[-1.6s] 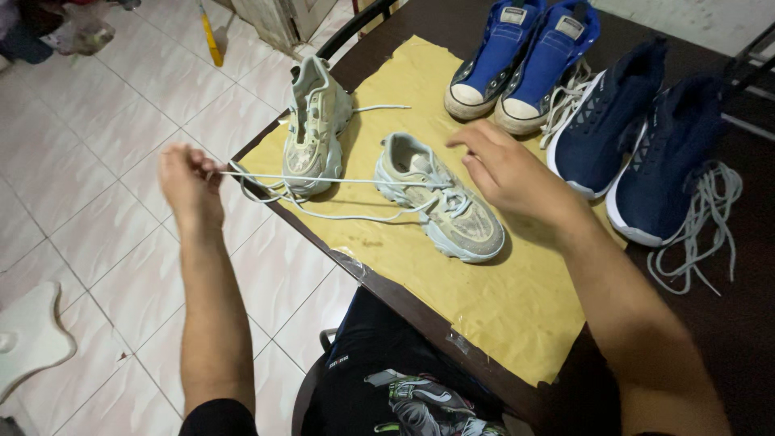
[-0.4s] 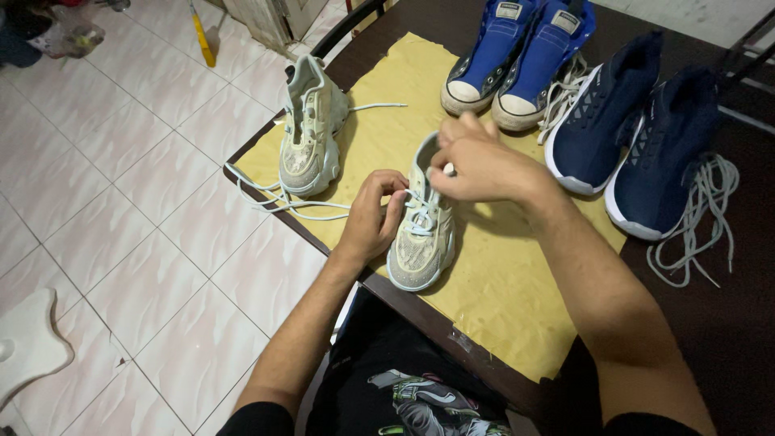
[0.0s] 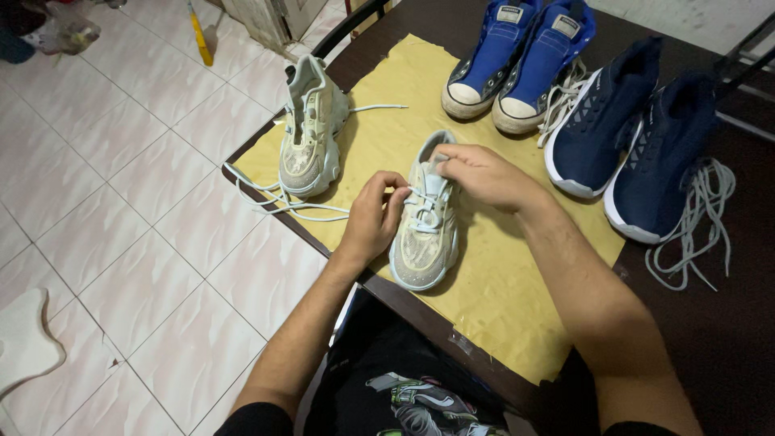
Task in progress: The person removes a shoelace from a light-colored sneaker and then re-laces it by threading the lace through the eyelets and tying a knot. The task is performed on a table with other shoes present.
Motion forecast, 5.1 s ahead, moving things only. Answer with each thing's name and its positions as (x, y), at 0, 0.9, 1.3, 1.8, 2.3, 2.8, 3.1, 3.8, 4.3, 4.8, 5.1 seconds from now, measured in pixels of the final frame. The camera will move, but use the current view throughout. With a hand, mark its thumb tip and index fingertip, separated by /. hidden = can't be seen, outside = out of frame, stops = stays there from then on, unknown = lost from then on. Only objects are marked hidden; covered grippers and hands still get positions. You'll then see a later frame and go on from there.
beige and grey sneaker: (426, 218) (437, 214) (437, 212) (441, 212) (441, 212) (441, 212) (441, 212) (436, 213) (422, 199) stops
pale blue shoelace: (421, 206) (424, 203) (427, 202) (438, 218) (438, 196) (439, 213) (437, 212) (432, 204) (403, 182) stops
left hand: (407, 190)/(401, 183) (388, 171)/(387, 168) (406, 214)/(394, 184) (413, 184)/(440, 169) (407, 193)/(392, 175) (375, 231)/(374, 234) (403, 248)/(398, 231) (423, 217)/(422, 201) (401, 208)/(397, 198) (406, 201)/(400, 193) (406, 198)/(400, 192)
right hand: (439, 168)/(428, 175) (441, 167)/(430, 168) (443, 166)/(435, 152) (439, 221)/(419, 197) (468, 197)/(448, 203) (504, 203)/(481, 205) (462, 215)/(457, 216) (453, 190)/(447, 168) (441, 198)/(457, 187) stops

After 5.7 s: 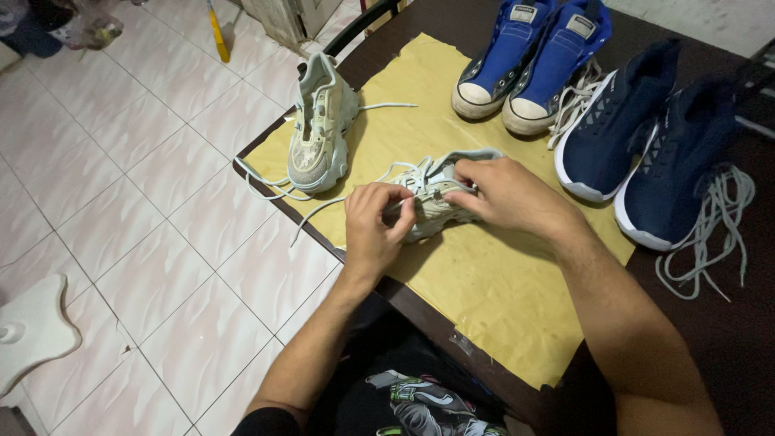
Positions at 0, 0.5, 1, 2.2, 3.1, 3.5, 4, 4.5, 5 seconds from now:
beige and grey sneaker: (434, 201) (434, 200) (433, 201) (439, 201) (450, 214) (451, 208) (451, 208) (451, 208) (445, 218)
pale blue shoelace: (417, 180) (416, 179) (415, 180) (430, 178) (444, 201) (443, 204) (446, 200) (446, 200) (447, 206)
left hand: (413, 201)/(406, 196) (418, 200)/(411, 195) (416, 201)/(409, 194) (428, 201)/(423, 183) (441, 221)/(407, 171) (414, 184)/(410, 177) outside/(329, 15) (376, 8)/(388, 19) (454, 181)/(456, 168)
right hand: (449, 199)/(464, 188) (448, 198)/(463, 187) (447, 198)/(463, 188) (459, 191)/(461, 181) (460, 200)/(463, 176) (480, 190)/(483, 188) (390, 365)/(382, 365) (412, 258)/(388, 246) (494, 198)/(493, 203)

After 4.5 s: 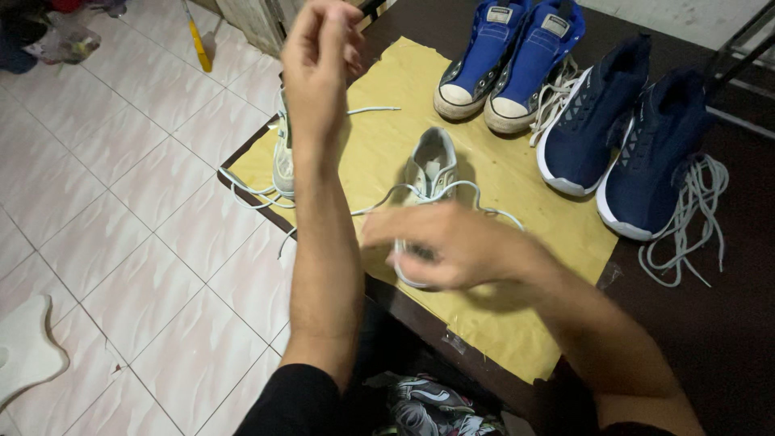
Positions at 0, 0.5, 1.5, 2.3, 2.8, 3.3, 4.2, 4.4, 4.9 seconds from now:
beige and grey sneaker: (430, 194) (428, 217) (442, 218) (439, 218) stops
pale blue shoelace: (430, 196) (432, 207) (445, 205) (437, 202) (438, 203) (435, 204) (432, 195) stops
left hand: (352, 14)/(365, 24) (437, 181)/(440, 169) (426, 160)/(444, 132) (428, 187)/(415, 178) (410, 179)/(422, 172) (417, 193)/(420, 177) (404, 180)/(401, 175) (376, 164)/(377, 164) (334, 149)/(340, 149)
right hand: (397, 258)/(373, 247) (477, 197)/(477, 202) (462, 179)/(442, 160) (429, 192)/(426, 181) (444, 178)/(438, 168) (432, 186)/(432, 177) (446, 192)/(441, 183) (459, 187)/(459, 179) (447, 147)/(429, 160)

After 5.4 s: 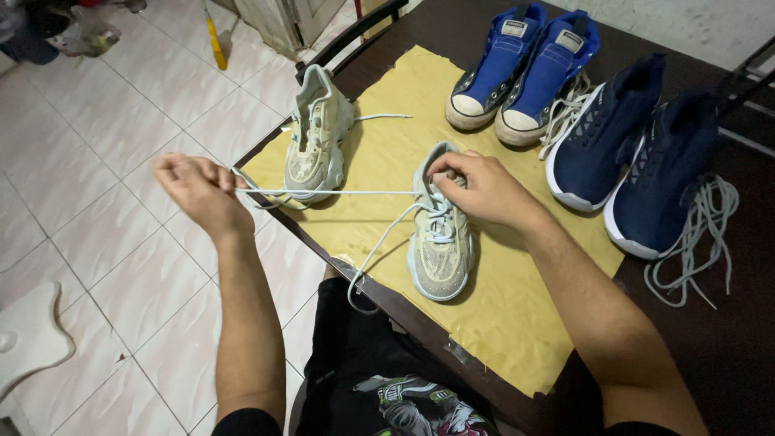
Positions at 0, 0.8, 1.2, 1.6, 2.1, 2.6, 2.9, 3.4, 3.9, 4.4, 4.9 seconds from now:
left hand: (172, 155)/(184, 158) (406, 193)/(406, 192) (406, 199)/(403, 198) (399, 210)/(389, 188) (398, 194)/(424, 183) (366, 190)/(362, 194) (410, 227)/(409, 196) (431, 193)/(436, 179) (438, 196)/(435, 182) (439, 195)/(442, 191) (442, 197)/(445, 190)
right hand: (437, 179)/(433, 173) (437, 181)/(425, 157) (460, 171)/(448, 161) (455, 201)/(449, 190) (443, 232)/(423, 199) (497, 181)/(475, 178) (456, 200)/(445, 193) (458, 191)/(448, 187) (459, 184)/(453, 190) (456, 187)/(451, 189) (461, 198)/(466, 196)

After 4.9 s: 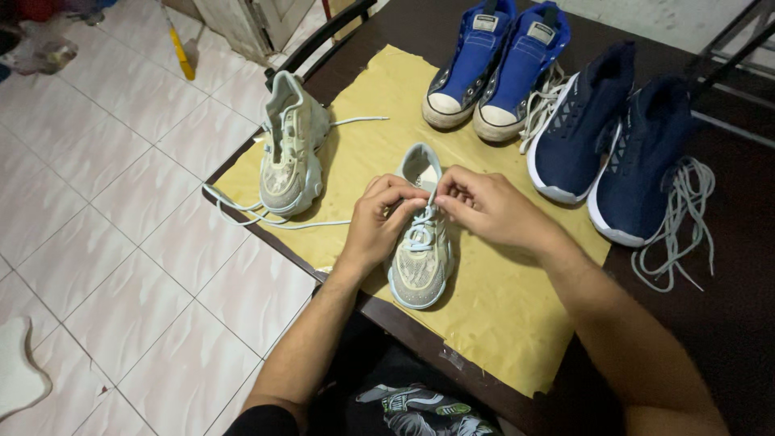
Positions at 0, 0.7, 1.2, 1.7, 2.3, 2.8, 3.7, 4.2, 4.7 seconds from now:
pale blue shoelace: (423, 220) (423, 205) (412, 216) (417, 214) (419, 220) (414, 213) (409, 214) (409, 216) (412, 231)
left hand: (421, 204)/(424, 197) (421, 226)/(412, 194) (421, 230)/(406, 187) (413, 223)/(402, 191) (423, 185)/(421, 180) (411, 177)/(416, 167) (388, 196)/(389, 168) (394, 219)/(401, 199) (417, 222)/(409, 208)
right hand: (440, 204)/(445, 201) (650, 97)/(640, 114) (427, 210)/(438, 206) (506, 212)/(500, 204) (443, 203)/(449, 203) (440, 198)/(443, 202) (436, 203)/(439, 205) (440, 206)/(437, 211) (434, 239)/(423, 232)

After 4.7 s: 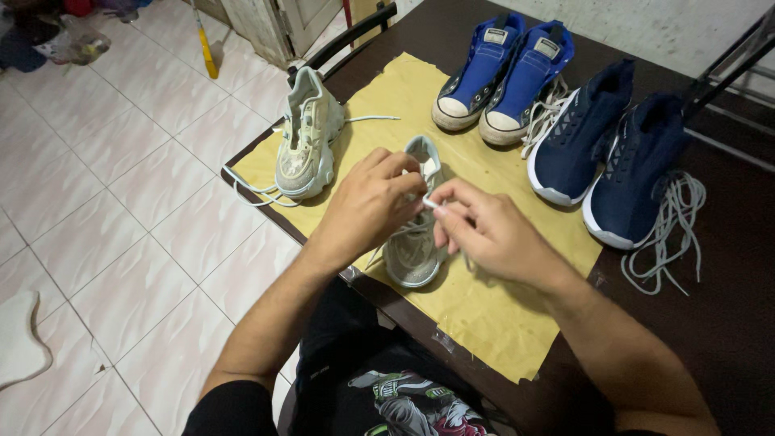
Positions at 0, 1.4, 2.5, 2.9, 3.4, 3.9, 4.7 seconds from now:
pale blue shoelace: (421, 211) (417, 194) (419, 201) (421, 199) (422, 197) (417, 188) (419, 183)
left hand: (426, 203)/(420, 189) (411, 196)/(409, 176) (412, 193)/(403, 177) (413, 216)/(410, 194) (419, 194)/(419, 176) (394, 179)/(402, 160) (366, 167)/(363, 175)
right hand: (441, 218)/(431, 213) (426, 189)/(424, 188) (430, 204)/(433, 199) (438, 189)/(441, 183) (430, 199)/(433, 191) (432, 199)/(434, 190) (447, 185)/(456, 177)

